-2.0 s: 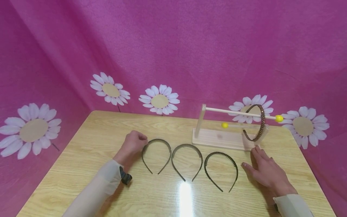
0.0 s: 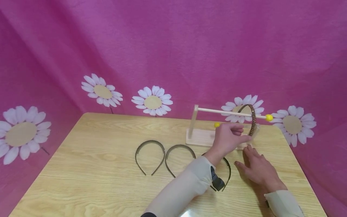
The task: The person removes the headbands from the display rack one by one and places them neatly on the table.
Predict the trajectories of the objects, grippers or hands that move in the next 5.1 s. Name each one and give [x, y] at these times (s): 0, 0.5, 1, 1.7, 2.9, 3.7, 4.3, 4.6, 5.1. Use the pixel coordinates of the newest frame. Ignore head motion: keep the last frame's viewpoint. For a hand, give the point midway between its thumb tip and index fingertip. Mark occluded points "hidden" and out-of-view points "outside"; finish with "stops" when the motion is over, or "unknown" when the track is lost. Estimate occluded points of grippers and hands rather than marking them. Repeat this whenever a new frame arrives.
brown toothed headband: [248, 120] [248, 119] [249, 118] [257, 113] [260, 106] [228, 114] [195, 129] [179, 131] [155, 137]
left hand: [247, 132] [254, 130] [253, 128] [260, 125] [256, 120] [219, 121] [183, 123] [168, 122] [147, 122]

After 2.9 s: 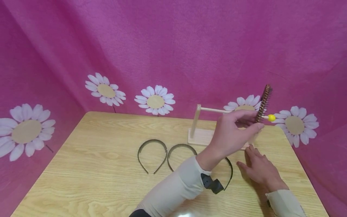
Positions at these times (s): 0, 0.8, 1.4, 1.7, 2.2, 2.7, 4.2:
brown toothed headband: [263, 105] [230, 114] [197, 129] [181, 131] [158, 136] [137, 141] [121, 151]
left hand: [259, 120] [222, 120] [186, 122] [171, 121] [150, 121] [134, 125] [121, 135]

